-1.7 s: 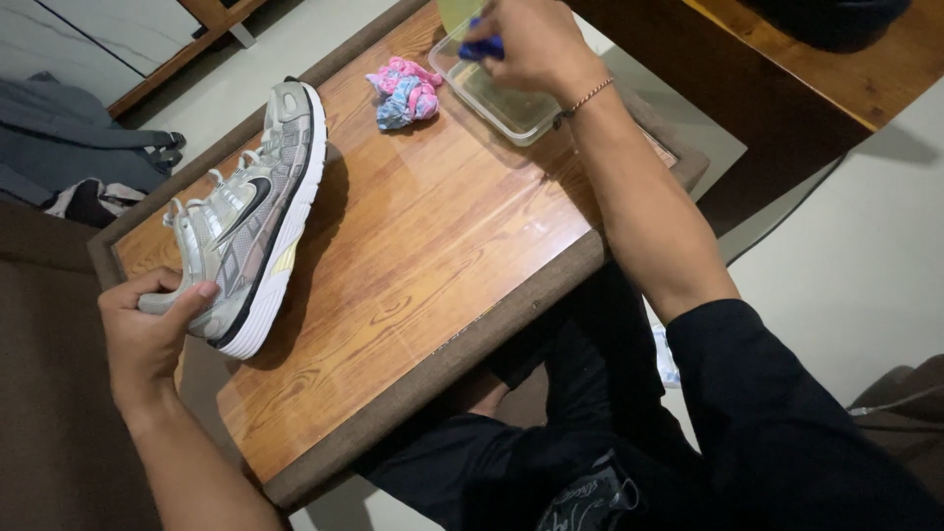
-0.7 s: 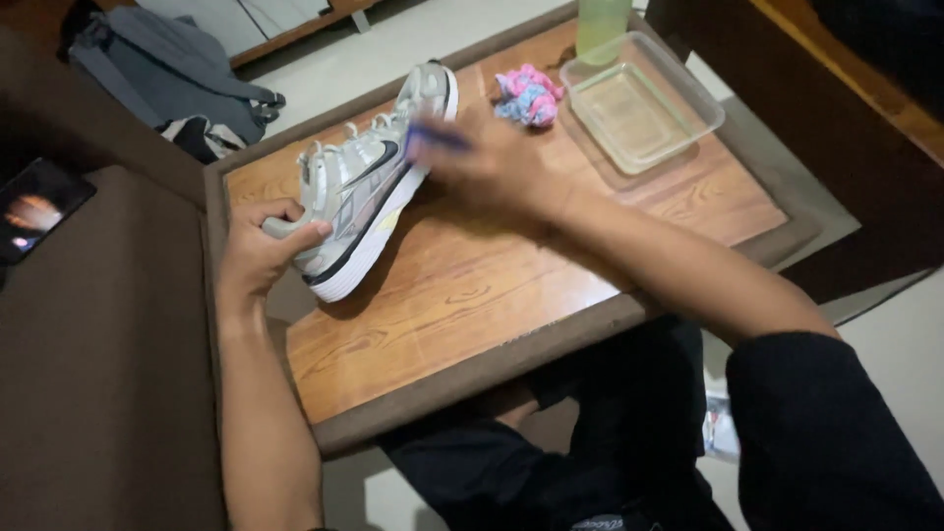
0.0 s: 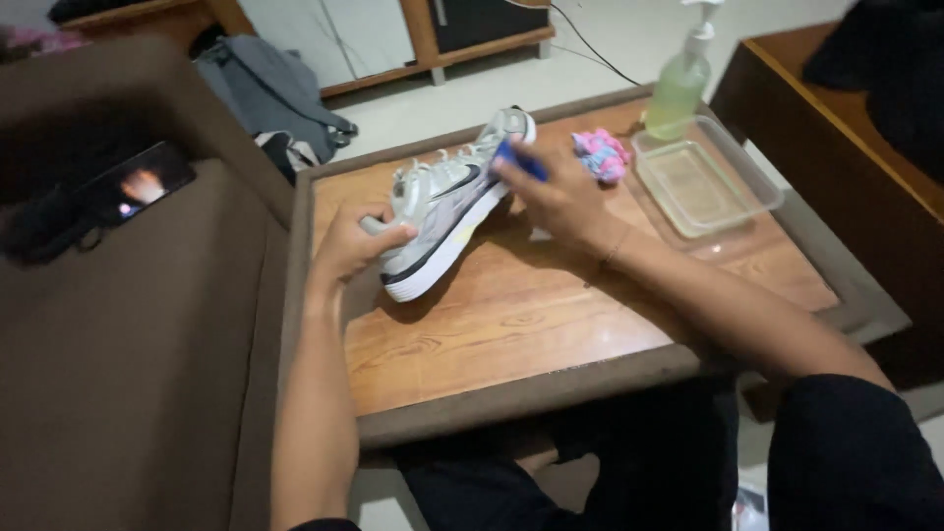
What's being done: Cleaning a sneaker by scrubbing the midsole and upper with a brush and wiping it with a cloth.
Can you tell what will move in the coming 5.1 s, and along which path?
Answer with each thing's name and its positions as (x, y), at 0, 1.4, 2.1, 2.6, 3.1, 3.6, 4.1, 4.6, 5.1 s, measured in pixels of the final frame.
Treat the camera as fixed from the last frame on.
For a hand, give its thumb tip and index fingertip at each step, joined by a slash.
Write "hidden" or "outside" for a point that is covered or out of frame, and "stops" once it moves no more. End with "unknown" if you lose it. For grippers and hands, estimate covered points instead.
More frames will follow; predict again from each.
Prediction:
grey and white sneaker: (450, 207) (451, 207) (449, 226) (443, 228) (430, 241) (425, 242) (428, 237) (417, 222) (421, 228)
blue scrub brush: (519, 162) (570, 113) (525, 123) (479, 128) (492, 144) (503, 177) (535, 189) (564, 199) (547, 203)
pink and blue cloth: (600, 155) (600, 155) (600, 155) (600, 155) (600, 155) (600, 155) (600, 155) (600, 155) (577, 152)
left hand: (415, 229)/(395, 231) (418, 236)/(401, 228) (402, 252)/(386, 232) (451, 216)/(411, 222) (412, 210)/(395, 211) (410, 214)/(400, 207) (409, 209)/(393, 204) (390, 198)/(373, 212) (394, 199)/(373, 217)
right hand: (515, 187)/(498, 167) (542, 159)/(523, 134) (556, 151)/(542, 117) (560, 143)/(545, 110) (537, 189)/(523, 170) (528, 214)/(512, 199) (543, 194)/(524, 180) (560, 216)/(541, 194) (572, 173)/(574, 163)

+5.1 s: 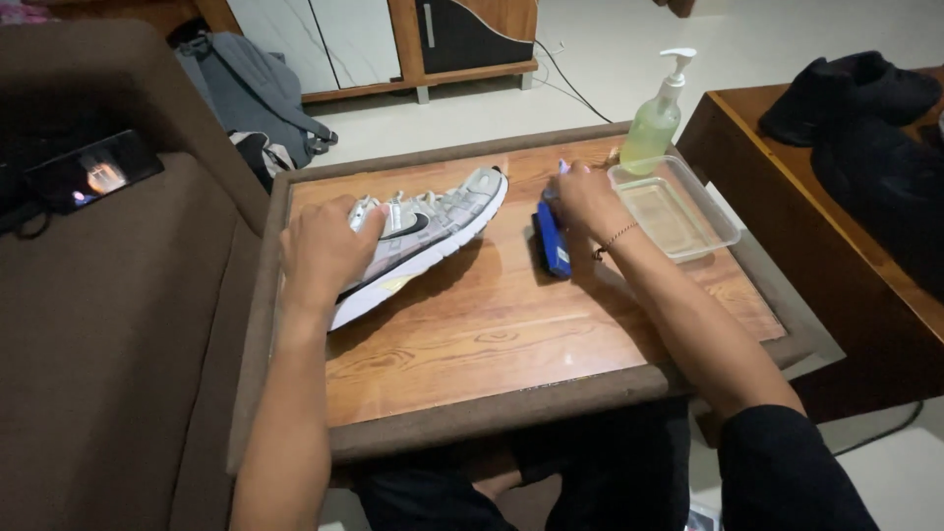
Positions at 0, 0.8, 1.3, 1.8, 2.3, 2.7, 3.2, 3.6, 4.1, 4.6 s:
pink and blue cloth: (559, 180) (483, 210) (475, 221) (469, 225) (507, 231) (492, 220) (515, 220) (496, 206) (495, 187) (493, 192)
right hand: (553, 200)/(556, 190) (479, 252)/(458, 225) (471, 255)/(453, 231) (469, 267)/(446, 245) (503, 242)/(491, 218) (486, 247)/(473, 222) (510, 231)/(493, 206) (477, 232)/(472, 191) (481, 205)/(467, 192) (476, 226)/(468, 197)

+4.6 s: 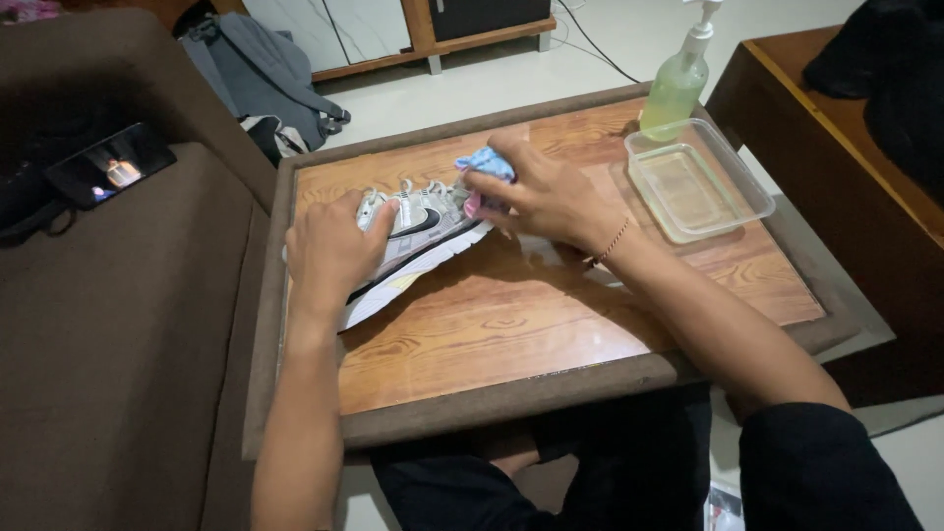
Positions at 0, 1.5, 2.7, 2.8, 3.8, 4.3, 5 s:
pink and blue cloth: (484, 177) (528, 141) (475, 238) (476, 238) (520, 181) (499, 204) (573, 118)
left hand: (395, 205)/(366, 220) (395, 205)/(364, 221) (402, 211)/(371, 221) (402, 210)/(373, 223) (401, 208)/(370, 224) (400, 205)/(369, 221) (396, 204)/(358, 238)
right hand: (478, 209)/(466, 179) (523, 160)/(509, 150) (479, 255)/(472, 240) (484, 254)/(472, 240) (521, 196)/(512, 192) (495, 219)/(488, 212) (575, 166)/(561, 107)

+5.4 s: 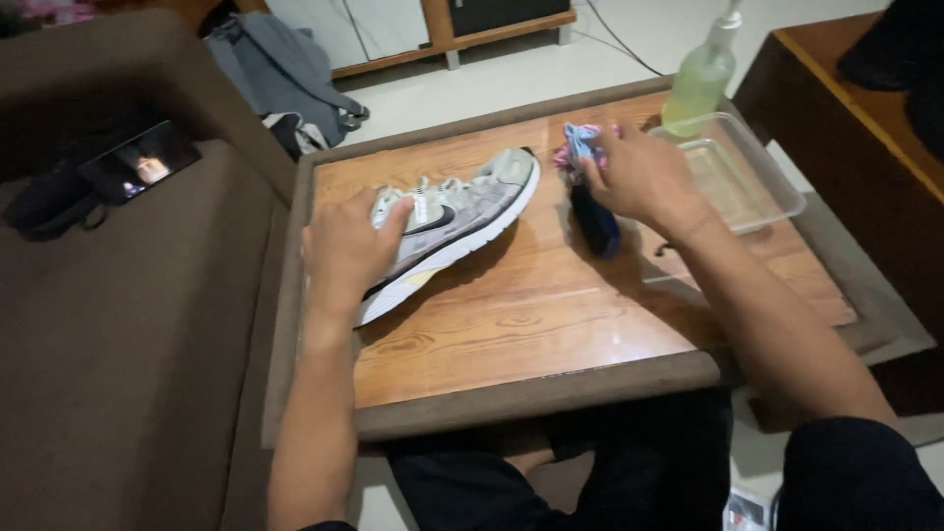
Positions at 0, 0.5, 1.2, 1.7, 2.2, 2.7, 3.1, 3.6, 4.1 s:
blue scrub brush: (594, 221) (553, 223) (721, 129) (747, 144) (646, 141) (485, 188) (449, 199) (442, 235) (441, 242)
right hand: (581, 160)/(594, 148) (558, 242)/(562, 207) (668, 156)/(689, 129) (694, 177)/(692, 155) (602, 166)/(587, 120) (493, 236)/(477, 192) (487, 224)/(453, 197) (500, 260)/(461, 250) (496, 270)/(454, 256)

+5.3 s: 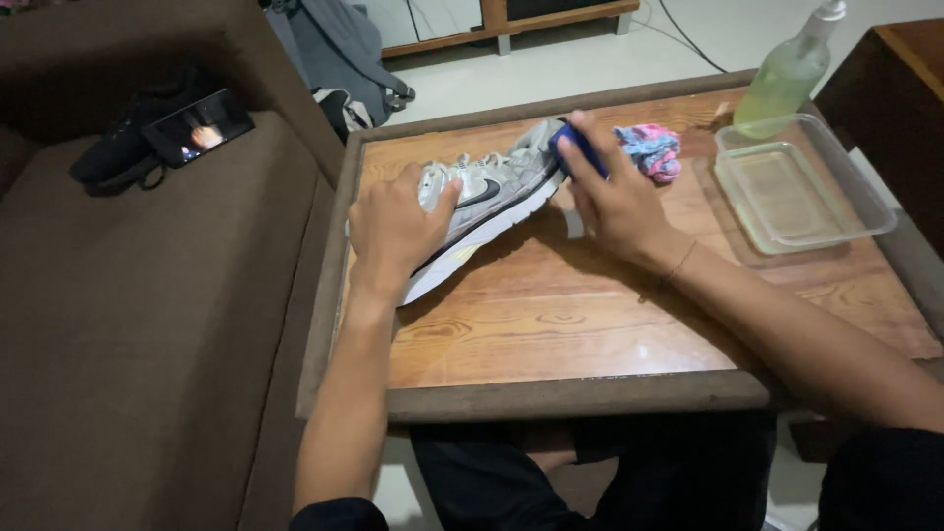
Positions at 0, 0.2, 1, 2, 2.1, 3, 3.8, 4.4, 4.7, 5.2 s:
blue scrub brush: (578, 150) (528, 225) (541, 207) (781, 86) (783, 124) (779, 119) (561, 174) (569, 162) (597, 129) (588, 132)
left hand: (460, 185)/(424, 196) (459, 187)/(425, 194) (460, 186)/(428, 192) (450, 186)/(417, 185) (451, 185)/(416, 197) (455, 185)/(421, 171) (460, 185)/(427, 176) stops
right hand: (574, 177)/(559, 141) (533, 253)/(502, 235) (540, 240)/(518, 215) (771, 102)/(768, 54) (778, 136)/(764, 111) (766, 137)/(772, 99) (554, 215)/(538, 182) (547, 206)/(523, 168) (588, 157)/(576, 125) (586, 163)/(571, 127)

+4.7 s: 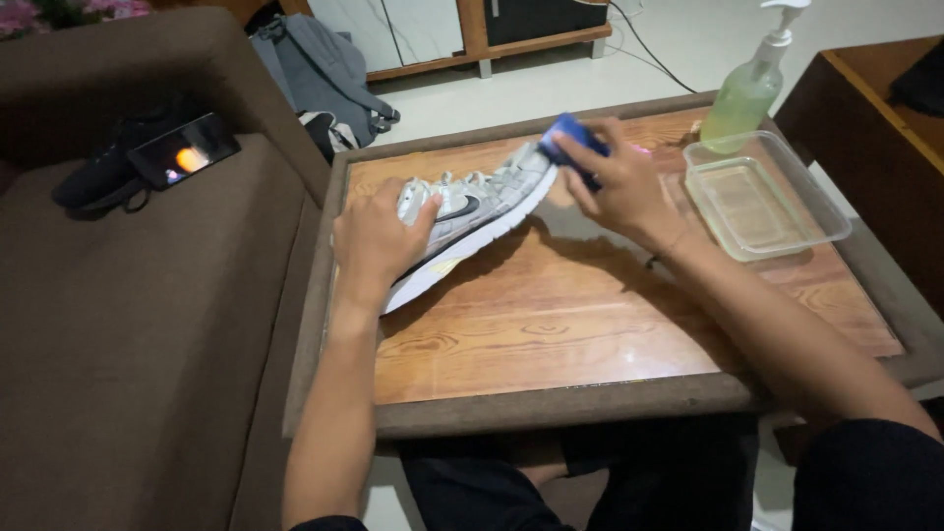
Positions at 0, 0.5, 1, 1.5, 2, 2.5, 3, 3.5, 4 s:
blue scrub brush: (572, 146) (565, 149) (519, 219) (566, 157) (555, 165) (506, 240) (522, 213) (562, 151) (538, 190)
right hand: (566, 172)/(553, 143) (564, 178)/(548, 145) (515, 244)/(496, 222) (566, 182)/(542, 152) (550, 191)/(533, 167) (525, 231)/(501, 216) (518, 245)/(494, 229) (560, 175)/(544, 146) (534, 222)/(512, 197)

